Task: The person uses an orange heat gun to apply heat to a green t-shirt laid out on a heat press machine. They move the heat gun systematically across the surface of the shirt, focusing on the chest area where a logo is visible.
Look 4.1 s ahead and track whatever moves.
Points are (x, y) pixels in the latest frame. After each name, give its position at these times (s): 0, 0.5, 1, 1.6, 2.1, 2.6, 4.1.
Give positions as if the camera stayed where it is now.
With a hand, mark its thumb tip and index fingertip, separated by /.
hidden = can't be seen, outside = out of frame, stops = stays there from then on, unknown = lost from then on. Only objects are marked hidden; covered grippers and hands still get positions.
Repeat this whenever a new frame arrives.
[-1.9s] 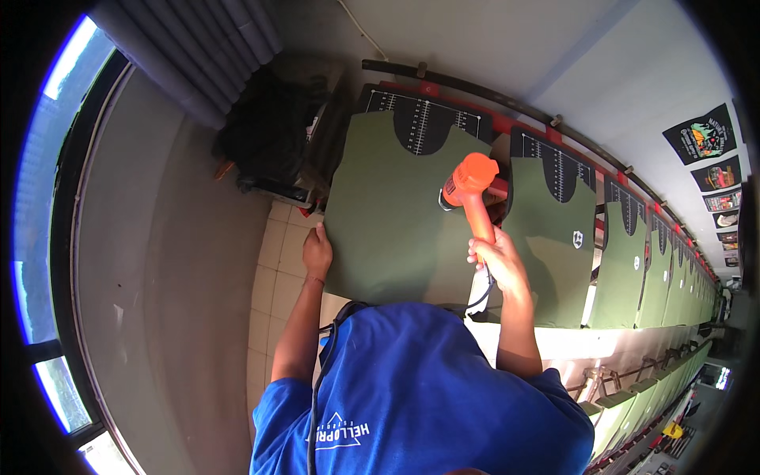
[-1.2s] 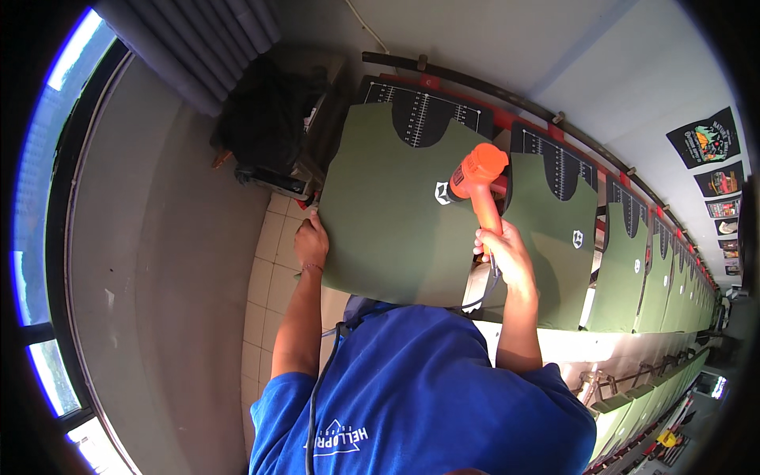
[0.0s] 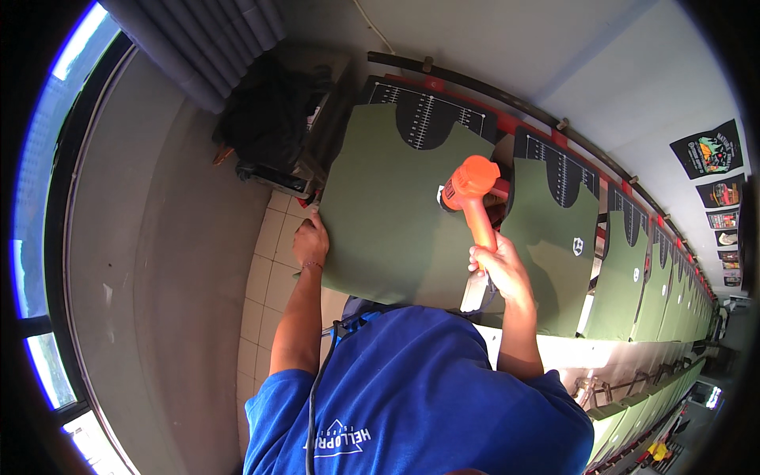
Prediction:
orange heat gun: (469, 192) (464, 187) (464, 179) (466, 170) (467, 172) (477, 176) (205, 345)
black power cord with white plug: (324, 362) (324, 362) (324, 362) (324, 362) (324, 362) (324, 362) (272, 432)
left hand: (314, 211)/(315, 228) (315, 212)/(314, 228) (314, 212)/(314, 228) (315, 212)/(315, 229) (315, 211)/(315, 228) (317, 212)/(316, 227) outside/(227, 471)
right hand: (474, 251)/(472, 239) (471, 242)/(470, 235) (471, 235)/(467, 225) (470, 224)/(468, 217) (473, 225)/(471, 219) (481, 230)/(481, 225) (240, 359)/(235, 346)

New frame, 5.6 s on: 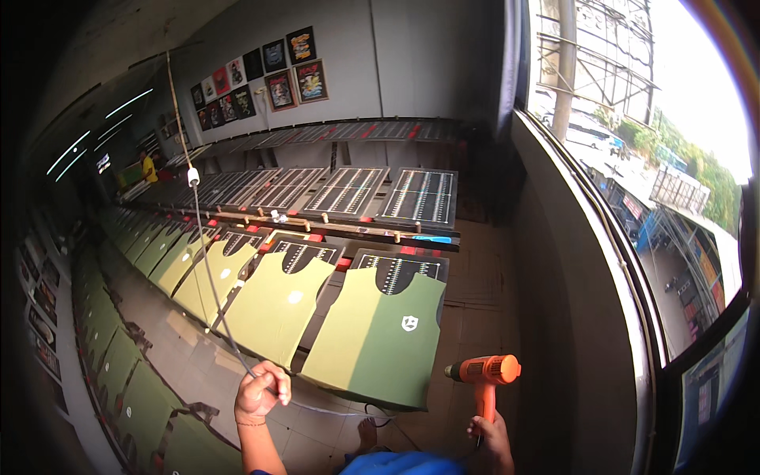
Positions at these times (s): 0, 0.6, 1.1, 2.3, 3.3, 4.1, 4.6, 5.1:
orange heat gun: (486, 378) (390, 314) (403, 285) (412, 297) (413, 297) (418, 299) (413, 299) (411, 300)
black power cord with white plug: (247, 368) (248, 321) (249, 328) stops
left hand: (264, 375)/(281, 367) (262, 334)/(268, 333) (265, 349)/(264, 355) stops
right hand: (476, 417)/(477, 410) (383, 353)/(388, 348) (392, 314)/(401, 315) (399, 324)/(405, 329) (398, 324)/(404, 330) (406, 325)/(410, 330) (402, 327)/(406, 332) (401, 329)/(405, 335)

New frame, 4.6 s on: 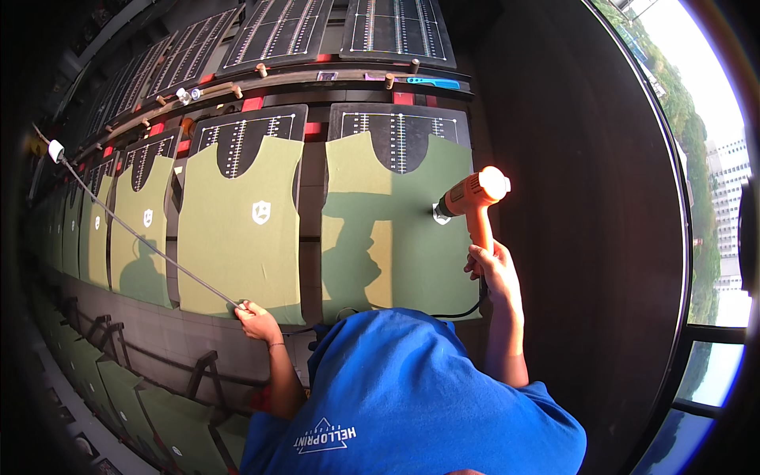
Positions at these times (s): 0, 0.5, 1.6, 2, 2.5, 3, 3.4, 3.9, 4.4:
right hand: (472, 246)/(471, 249) (471, 251)/(472, 254) (472, 256)/(474, 258) (472, 264)/(474, 265) (467, 265)/(468, 265) (465, 263)/(466, 263) (461, 259)/(462, 259) (461, 249)/(462, 250) (465, 239)/(466, 242)

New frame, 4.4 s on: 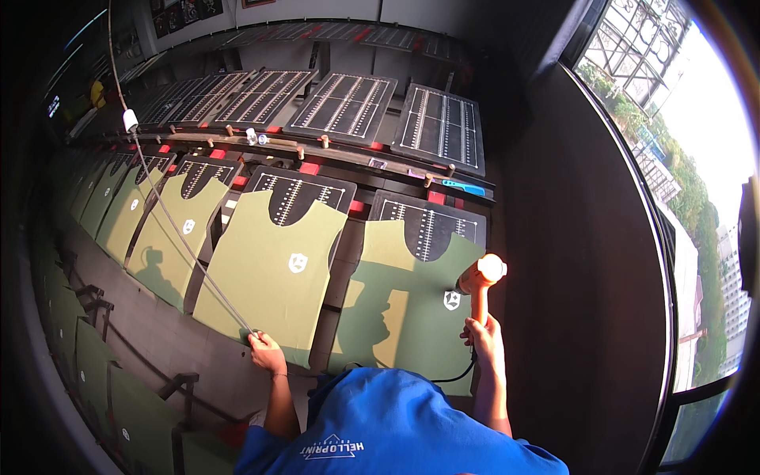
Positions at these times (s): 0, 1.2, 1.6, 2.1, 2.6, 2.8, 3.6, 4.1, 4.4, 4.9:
orange heat gun: (480, 280) (290, 269) (262, 247) (295, 238) (291, 237) (291, 237) (295, 236) (296, 238) (292, 240) (287, 244)
black power cord with white plug: (237, 317) (185, 321) (167, 300) (153, 257) stops
left hand: (260, 331)/(258, 337) (194, 333)/(197, 341) (175, 320)/(174, 327) (159, 271)/(156, 267) stops
right hand: (468, 319)/(469, 322) (280, 312)/(289, 307) (250, 293)/(260, 288) (280, 276)/(286, 283) (274, 274)/(280, 280) (274, 276)/(280, 281) (277, 274)/(285, 279) (280, 275)/(286, 281) (277, 277)/(283, 284) (271, 283)/(279, 289)

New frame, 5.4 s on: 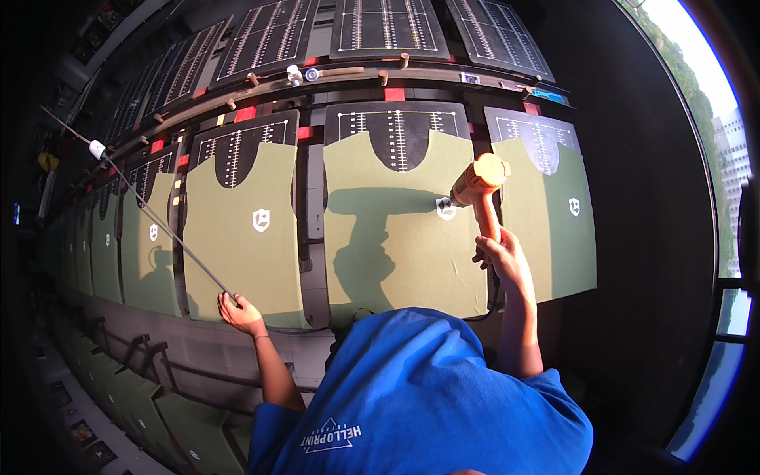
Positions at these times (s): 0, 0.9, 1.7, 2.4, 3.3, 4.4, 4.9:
orange heat gun: (481, 188) (483, 199) (470, 202) (465, 195) (469, 199) (213, 245) (202, 192)
black power cord with white plug: (218, 283) (219, 282) hidden hidden (219, 279) (203, 340) (171, 307)
right hand: (479, 236)/(481, 238) (482, 252)/(483, 252) (475, 254)/(476, 252) (469, 248)/(470, 247) (474, 248)/(475, 248) (229, 289)/(234, 276) (206, 242)/(219, 231)

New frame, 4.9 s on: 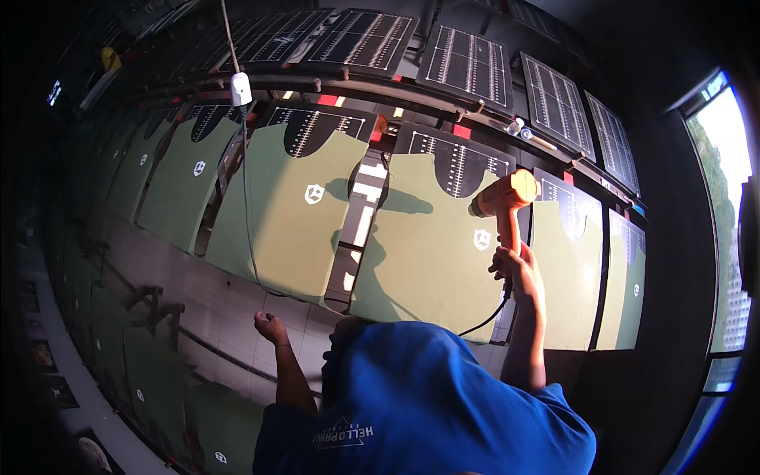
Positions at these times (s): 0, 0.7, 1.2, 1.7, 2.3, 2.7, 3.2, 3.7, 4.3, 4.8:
orange heat gun: (506, 202) (511, 222) (508, 222) (512, 221) (519, 226) (515, 229) (513, 231) (517, 233) (511, 239) (509, 239)
black power cord with white plug: (259, 283) (241, 241) stops
left hand: (270, 313)/(263, 311) (247, 255)/(243, 256) stops
right hand: (501, 249)/(499, 242) (498, 263)/(499, 264) (496, 263)/(497, 264) (501, 259)/(502, 262) (505, 262)/(505, 267) (503, 267)/(502, 271) (500, 273)/(499, 272) (503, 275)/(503, 274) (502, 281)/(501, 280) (499, 283)/(498, 281)

